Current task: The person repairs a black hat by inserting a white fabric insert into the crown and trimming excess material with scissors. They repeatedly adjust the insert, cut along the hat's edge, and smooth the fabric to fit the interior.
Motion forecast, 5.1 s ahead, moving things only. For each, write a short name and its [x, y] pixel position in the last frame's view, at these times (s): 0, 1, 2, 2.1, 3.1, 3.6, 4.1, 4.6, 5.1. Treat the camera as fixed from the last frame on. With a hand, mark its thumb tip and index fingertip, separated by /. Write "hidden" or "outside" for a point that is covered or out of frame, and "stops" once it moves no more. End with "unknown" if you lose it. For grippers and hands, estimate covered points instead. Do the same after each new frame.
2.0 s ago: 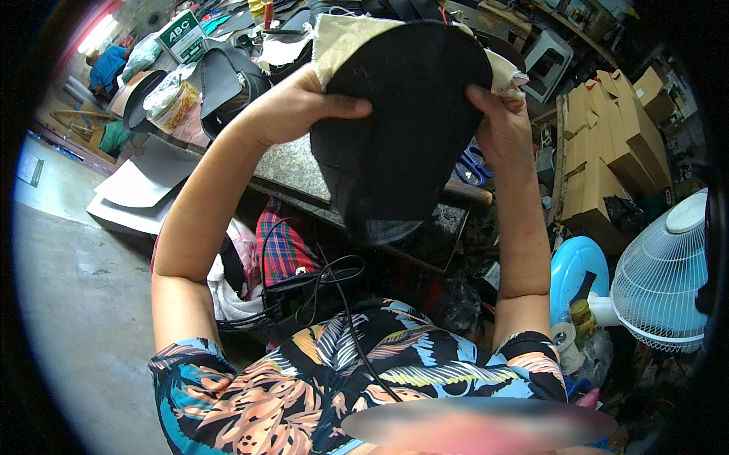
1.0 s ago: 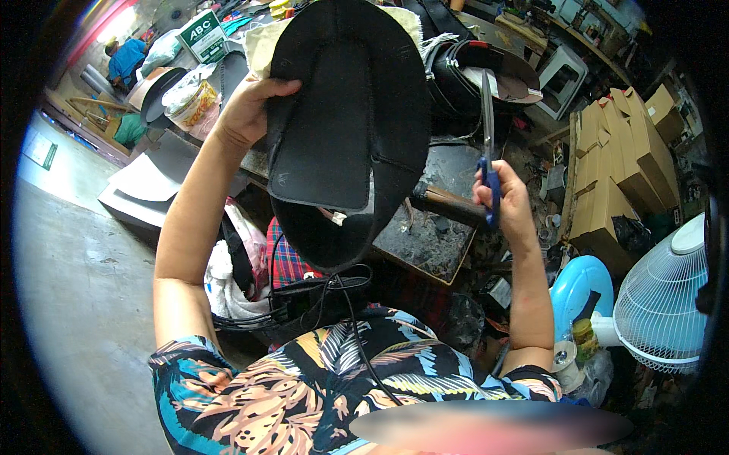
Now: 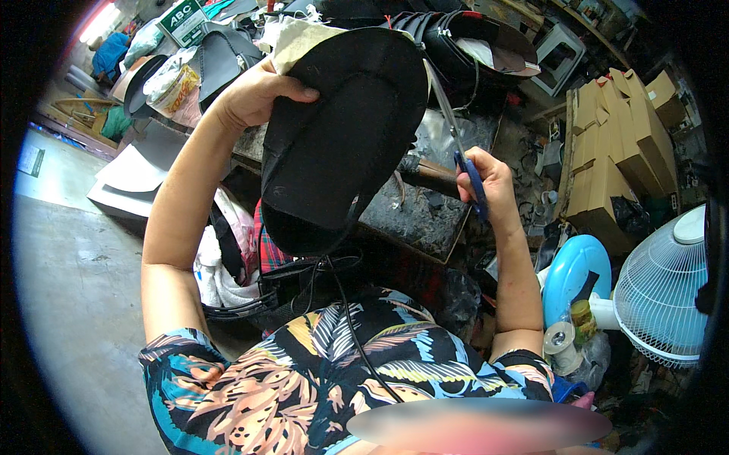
black leather hat-like piece with white lining: [342, 136] [334, 143] [340, 159] [342, 160] [327, 156] [314, 161] [320, 156] [328, 167] [339, 167]
blue-handled scissors: [458, 146] [474, 146] [465, 87] [467, 87] [460, 191] [462, 203] [466, 206] stops
left hand: [308, 98]/[332, 62] [309, 107]/[347, 69] [356, 127]/[373, 106] [360, 128]/[375, 107] [275, 127]/[320, 100] [281, 135]/[328, 115] [287, 133]/[333, 112] [302, 138]/[342, 119] [315, 135]/[355, 118]
right hand: [450, 178]/[457, 172] [467, 185]/[474, 156] [436, 136]/[450, 113] [430, 133]/[445, 109] [471, 226]/[454, 197] [466, 240]/[470, 226] [457, 241]/[472, 228] [466, 247]/[473, 225] [468, 239]/[473, 225]

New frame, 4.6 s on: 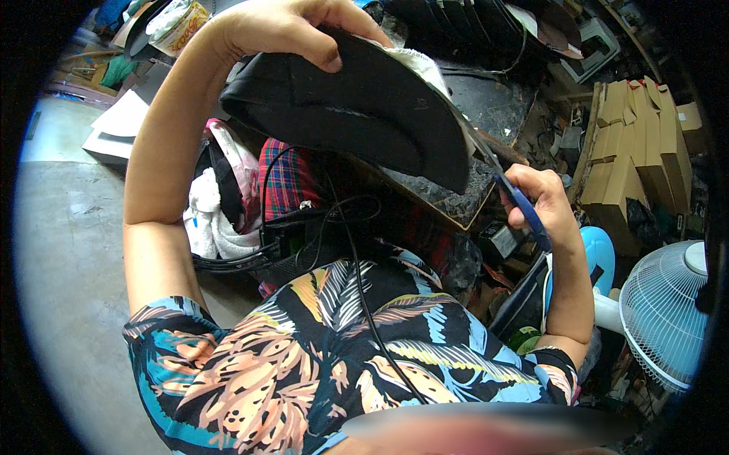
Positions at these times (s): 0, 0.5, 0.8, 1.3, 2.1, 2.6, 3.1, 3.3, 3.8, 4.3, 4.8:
black leather hat-like piece with white lining: [353, 108] [367, 110] [375, 113] [378, 122] [379, 129] [382, 132] [392, 132] [394, 132] [393, 134] [218, 14] [165, 22]
blue-handled scissors: [501, 176] [501, 175] [500, 165] [497, 167] [483, 152] [485, 156] [484, 148] [480, 147] [496, 107] [490, 91] [469, 95]
left hand: [327, 71]/[376, 58] [344, 70]/[391, 57] [340, 77]/[366, 53] [352, 108]/[370, 103] [339, 112]/[351, 95] [345, 111]/[352, 85] [361, 111]/[369, 50] [359, 111]/[379, 36] [375, 100]/[380, 68] [131, 3]/[146, 1] [102, 25]/[112, 23]
right hand: [497, 221]/[504, 197] [503, 212]/[504, 197] [511, 201]/[509, 197] [498, 200]/[508, 175] [479, 174]/[495, 152] [484, 186]/[493, 166] [489, 184]/[501, 159] [477, 175]/[488, 168] [489, 119]/[498, 131] [506, 89]/[514, 84] [333, 96]/[306, 62]

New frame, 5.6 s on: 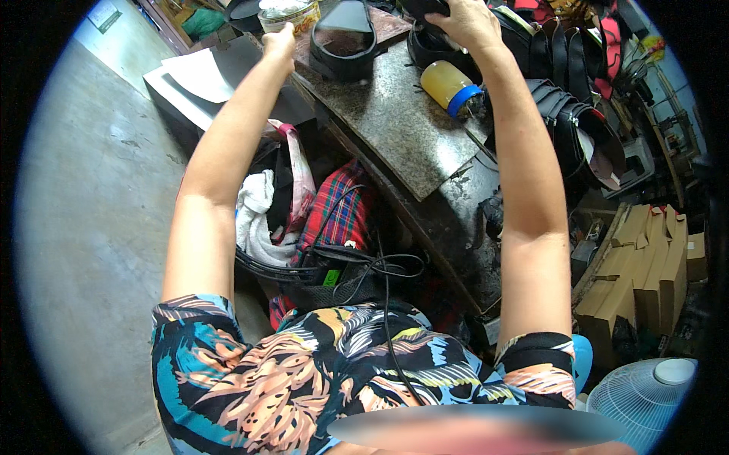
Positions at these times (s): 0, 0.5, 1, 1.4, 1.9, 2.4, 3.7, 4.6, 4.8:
black leather hat-like piece with white lining and red tab: [428, 11] [460, 37] [564, 152] [507, 179] [478, 158] [479, 176] [423, 132] [431, 146] [434, 146]
yellow glue bottle with blue band: [451, 89] [451, 89] [468, 87] [447, 81] [444, 86] [444, 86] hidden hidden hidden
left hand: [292, 18]/[284, 26] [379, 60]/[359, 22] [462, 95]/[487, 82] [443, 80]/[437, 30] [465, 156]/[458, 90] [485, 139]/[488, 128] [420, 137]/[419, 129] [396, 144]/[409, 141] [429, 138]/[429, 134]
right hand: [432, 19]/[445, 0] outside [568, 194]/[591, 179] [521, 236]/[541, 218] [465, 220]/[473, 200] [525, 188]/[529, 170] [448, 151]/[447, 150] [447, 151]/[447, 130] [448, 155]/[447, 134]

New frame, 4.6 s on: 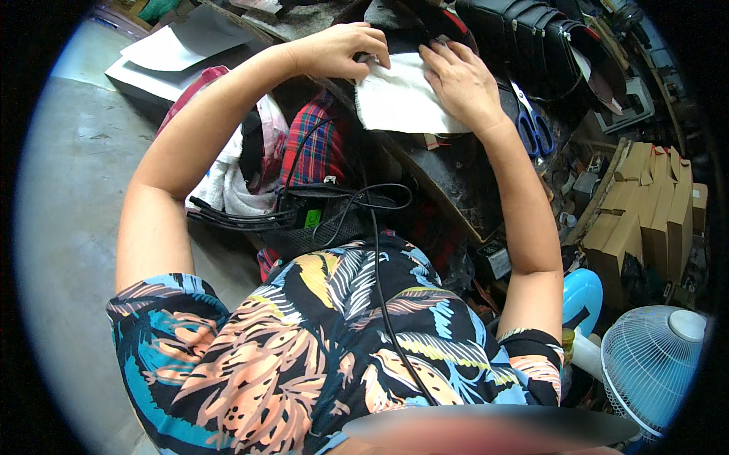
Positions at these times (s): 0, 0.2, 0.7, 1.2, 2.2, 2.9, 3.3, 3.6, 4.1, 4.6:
left hand: [367, 67]/[382, 62] [405, 56]/[405, 54] [413, 71]/[431, 54] [412, 94]/[432, 48] [427, 79]/[434, 56] [429, 77]/[439, 59] [437, 70]/[430, 63] [437, 73]/[430, 61] [434, 75]/[444, 59] [443, 43]/[438, 55]
right hand: [428, 70]/[426, 47] [430, 73]/[426, 51] [426, 132]/[435, 115] [446, 102]/[449, 93] [463, 59]/[469, 54] [460, 65]/[465, 58] [453, 75]/[458, 71] [465, 63]/[471, 62] [478, 45]/[475, 44] [471, 51]/[464, 59]

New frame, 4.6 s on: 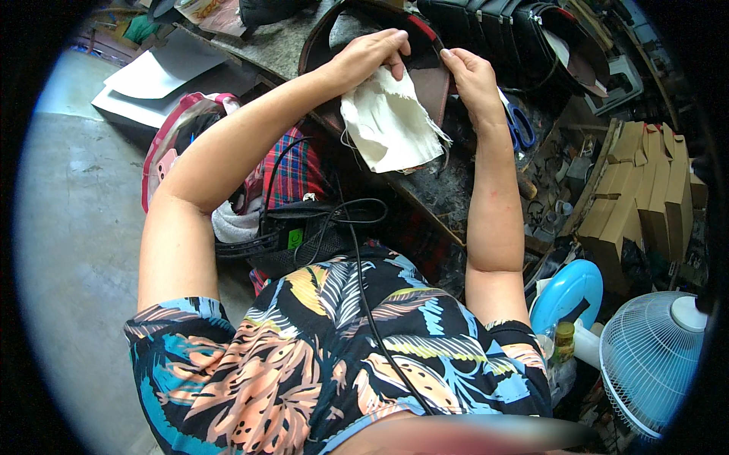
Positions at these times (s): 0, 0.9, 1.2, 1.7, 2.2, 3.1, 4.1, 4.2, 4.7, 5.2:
blue-handled scissors: [516, 123] [516, 123] [516, 123] [516, 123] [503, 114] [471, 135] [442, 121] [441, 121] [435, 108] [442, 115]
black leather hat-like piece with white lining and red tab: [376, 80] [377, 81] [377, 79] [381, 79] [384, 78] [377, 80] [391, 88] [391, 89] [391, 80] [391, 78]
left hand: [409, 47]/[406, 59] [412, 62]/[406, 55] [407, 61]/[405, 49] [408, 60]/[407, 52] [409, 63]/[409, 51] [376, 88]/[380, 73] [410, 60]/[407, 51] [409, 61]/[394, 56] [399, 54]/[390, 50] [393, 43]/[381, 39]
right hand: [440, 51]/[434, 59] [430, 65]/[442, 65] [419, 63]/[437, 58] [421, 66]/[438, 55] [509, 114]/[523, 109] [479, 161]/[503, 144] [448, 147]/[474, 137] [453, 147]/[475, 140] [441, 124]/[464, 125] [440, 124]/[464, 122]

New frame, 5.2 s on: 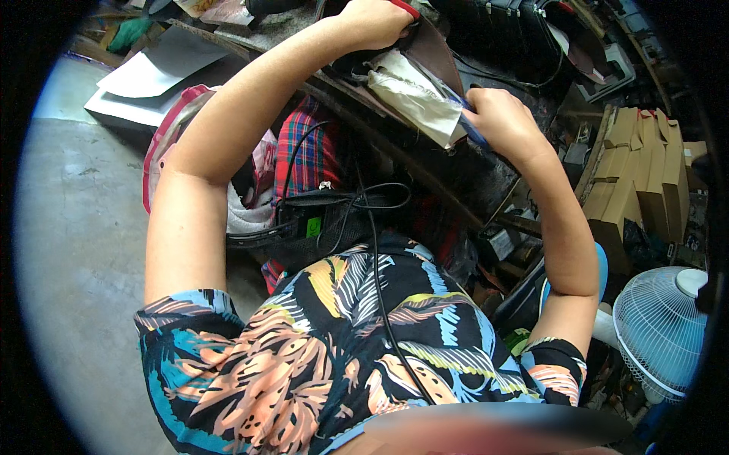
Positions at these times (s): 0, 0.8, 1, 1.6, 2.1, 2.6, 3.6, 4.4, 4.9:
blue-handled scissors: [456, 100] [536, 117] stops
black leather hat-like piece with white lining and red tab: [399, 66] [390, 60] [359, 63] [367, 60] [366, 63] [366, 64] [369, 70] stops
left hand: [401, 32]/[388, 28] [357, 47]/[360, 42] [352, 51]/[348, 39] [387, 90]/[407, 62] [387, 67]/[401, 55] [388, 72]/[400, 59] [401, 75]/[411, 66] [399, 57]/[390, 32] [407, 57]/[384, 34]
right hand: [453, 109]/[474, 108] [405, 34]/[403, 22] [404, 34]/[399, 23] [399, 28]/[406, 24] [408, 49]/[415, 37] [415, 45]/[418, 35] [431, 47]/[436, 45] [429, 47]/[431, 48] [437, 44]/[441, 44]

